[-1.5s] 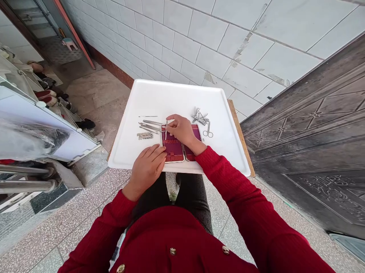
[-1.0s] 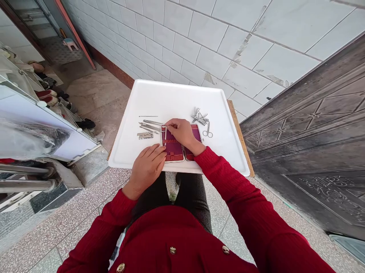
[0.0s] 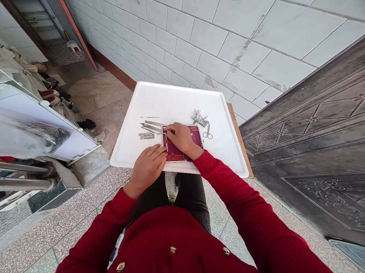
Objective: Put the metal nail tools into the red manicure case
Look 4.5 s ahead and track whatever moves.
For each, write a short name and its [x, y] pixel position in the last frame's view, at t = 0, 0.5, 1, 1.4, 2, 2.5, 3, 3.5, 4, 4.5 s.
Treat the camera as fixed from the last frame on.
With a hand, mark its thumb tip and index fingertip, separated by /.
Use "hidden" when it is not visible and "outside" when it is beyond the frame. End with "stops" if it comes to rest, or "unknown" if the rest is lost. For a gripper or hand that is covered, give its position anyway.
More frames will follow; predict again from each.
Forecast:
slim metal nail pick: [157, 123] [157, 123] [157, 123] [157, 123] [157, 123] [157, 123] [157, 123] [157, 123] [155, 122] [161, 115]
right hand: [169, 132]/[163, 132] [169, 131]/[163, 131] [162, 133]/[161, 133] [161, 130]/[161, 133] [164, 125]/[162, 129] [166, 127]/[164, 131] [162, 122]/[162, 127] [159, 119]/[159, 122] [158, 121]/[155, 123] [162, 119]/[160, 118]

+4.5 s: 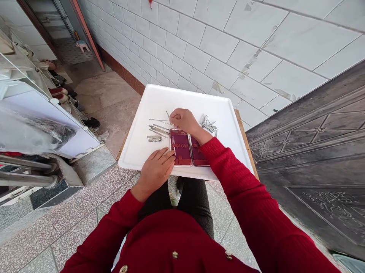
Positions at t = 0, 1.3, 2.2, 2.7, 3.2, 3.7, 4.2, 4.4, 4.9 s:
slim metal nail pick: [169, 118] [175, 140] [174, 142] stops
flat metal cuticle pusher: [160, 127] [160, 127] [160, 127] [160, 127] [160, 127] [160, 127] [160, 127] [159, 125] [172, 123]
right hand: [171, 122]/[169, 120] [178, 133]/[172, 134] [178, 133]/[173, 133] [179, 126]/[175, 129] [177, 128]/[174, 131] [169, 127]/[167, 131] [164, 128]/[162, 129] [164, 126]/[162, 128] [170, 126]/[169, 116]

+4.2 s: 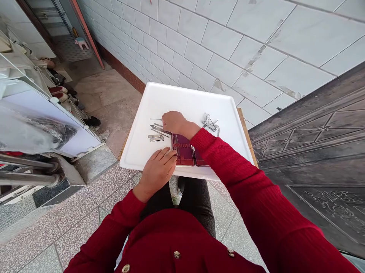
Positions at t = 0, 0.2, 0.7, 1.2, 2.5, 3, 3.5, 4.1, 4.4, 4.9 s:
flat metal cuticle pusher: [160, 126] [161, 124] [173, 122] [175, 124] [178, 136] [179, 142] stops
thin metal ear pick: [157, 119] [157, 119] [157, 119] [157, 119] [157, 119] [157, 119] [157, 119] [157, 119] [159, 118] [172, 115]
right hand: [166, 127]/[164, 128] [165, 125]/[164, 127] [172, 125]/[171, 114] [177, 127]/[173, 114] [181, 130]/[176, 131] [182, 133]/[177, 135] [180, 125]/[177, 129] [170, 117]/[167, 119] [167, 117]/[164, 119] [175, 122]/[171, 116]

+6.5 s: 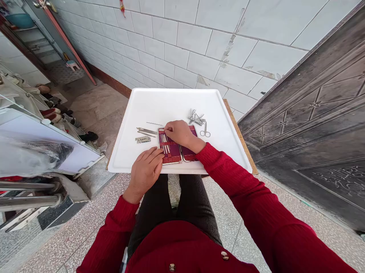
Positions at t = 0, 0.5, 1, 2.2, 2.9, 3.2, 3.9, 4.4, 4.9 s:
thin metal needle tool: [155, 124] [155, 124] [155, 124] [168, 132] [167, 138] [168, 141] [170, 145] hidden hidden
right hand: [168, 131]/[165, 134] [167, 132]/[166, 137] [158, 122]/[157, 124] [168, 132]/[164, 125] [169, 133]/[164, 133] [169, 131]/[165, 134] [163, 133]/[162, 136] [152, 129]/[151, 130] [149, 134]/[148, 131]

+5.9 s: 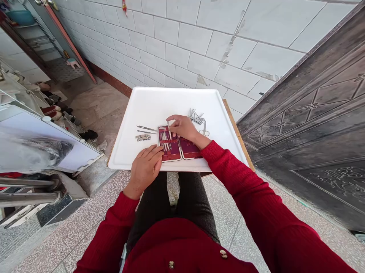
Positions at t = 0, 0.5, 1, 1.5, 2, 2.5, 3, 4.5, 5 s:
flat metal nail tool: [169, 130] [170, 135] [171, 139] [171, 140] stops
slim metal cuticle knife: [146, 132] [146, 132] [146, 132] [146, 132] [146, 132] [149, 127] [161, 128] [173, 140] [173, 142]
right hand: [169, 131]/[165, 122] [171, 126]/[167, 129] [172, 130]/[167, 132] [172, 128]/[169, 130] [148, 129]/[148, 131] [149, 130]/[148, 133] [158, 130]/[158, 124] [174, 130]/[169, 131] [154, 129]/[153, 130]

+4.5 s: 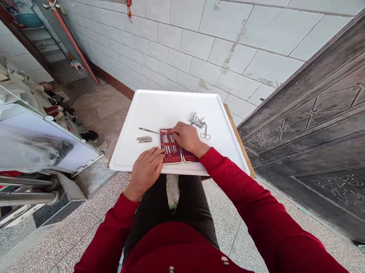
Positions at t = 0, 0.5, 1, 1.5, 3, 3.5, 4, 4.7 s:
pointed metal nail file: [149, 130] [149, 130] [149, 130] [147, 130] [174, 127] [174, 130] [173, 131] [173, 138]
right hand: [175, 132]/[170, 134] [156, 131]/[155, 132] [153, 132]/[152, 132] [150, 132]/[149, 130] [175, 129]/[177, 130] [177, 131]/[174, 125] [175, 126]/[172, 119] [176, 124]/[172, 127]

